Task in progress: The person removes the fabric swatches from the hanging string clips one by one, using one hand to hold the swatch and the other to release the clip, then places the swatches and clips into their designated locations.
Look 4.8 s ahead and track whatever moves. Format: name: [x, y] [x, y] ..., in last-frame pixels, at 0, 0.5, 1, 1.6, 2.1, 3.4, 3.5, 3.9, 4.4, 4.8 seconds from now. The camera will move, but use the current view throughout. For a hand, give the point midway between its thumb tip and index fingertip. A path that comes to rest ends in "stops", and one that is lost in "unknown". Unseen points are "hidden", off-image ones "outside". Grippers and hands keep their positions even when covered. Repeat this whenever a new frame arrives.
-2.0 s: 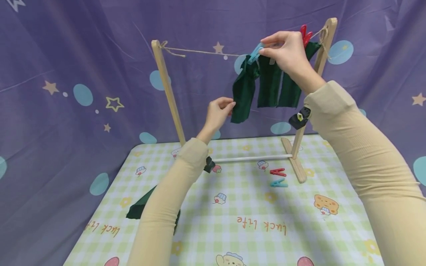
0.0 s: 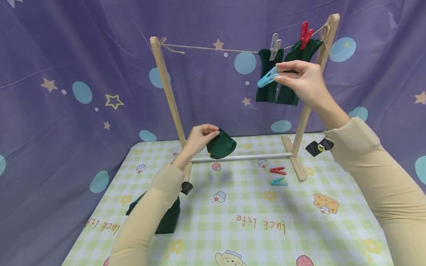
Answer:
dark green fabric swatch: hidden [217, 152] [210, 160] [205, 171] [201, 178] [193, 200] [193, 200] [193, 202] stops
light blue clothespin: hidden [271, 96] [273, 118] [273, 142] [275, 159] [277, 182] [277, 182] [279, 188] [280, 190] [281, 191]

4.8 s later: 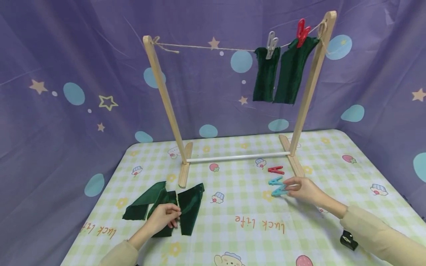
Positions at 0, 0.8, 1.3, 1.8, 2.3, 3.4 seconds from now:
left hand: [177, 212] [175, 213] [173, 196] [186, 173] [201, 151] [230, 106]
right hand: [281, 188] [282, 191] [284, 176] [284, 148] [285, 114] [283, 52]

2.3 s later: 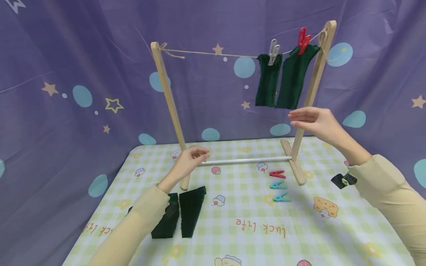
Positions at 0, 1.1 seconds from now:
left hand: [204, 154] [233, 110]
right hand: [286, 118] [284, 59]

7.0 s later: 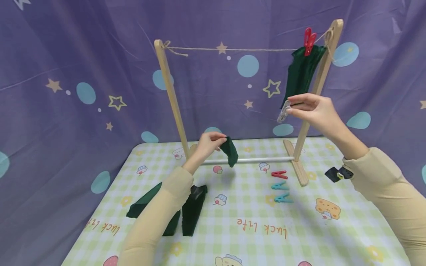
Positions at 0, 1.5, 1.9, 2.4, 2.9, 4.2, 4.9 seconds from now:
dark green fabric swatch: [229, 151] [221, 184] [218, 189] [216, 195] [214, 198] [213, 202] [214, 202]
gray clothespin: [284, 112] [283, 177] [282, 189] [284, 197] [285, 202] [287, 209] [288, 210]
left hand: [222, 138] [214, 171] [209, 179] [204, 193] [199, 204] [197, 212] [204, 187]
right hand: [283, 106] [282, 174] [282, 184] [287, 193] [285, 199] [288, 207] [295, 173]

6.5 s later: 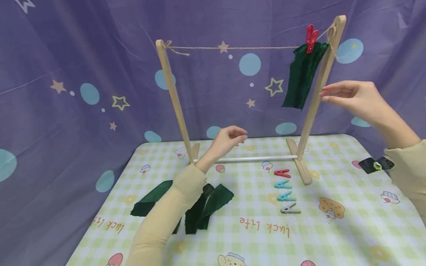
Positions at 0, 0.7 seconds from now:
left hand: [242, 135] [257, 117]
right hand: [318, 96] [317, 71]

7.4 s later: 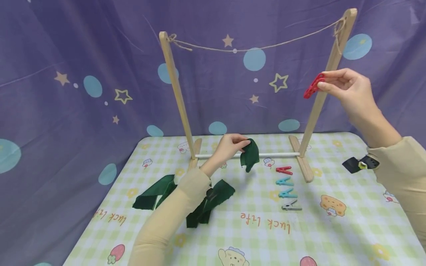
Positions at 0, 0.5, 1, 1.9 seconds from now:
dark green fabric swatch: hidden [245, 166] [242, 175] [235, 193]
red clothespin: hidden [304, 122] [298, 151] [291, 194]

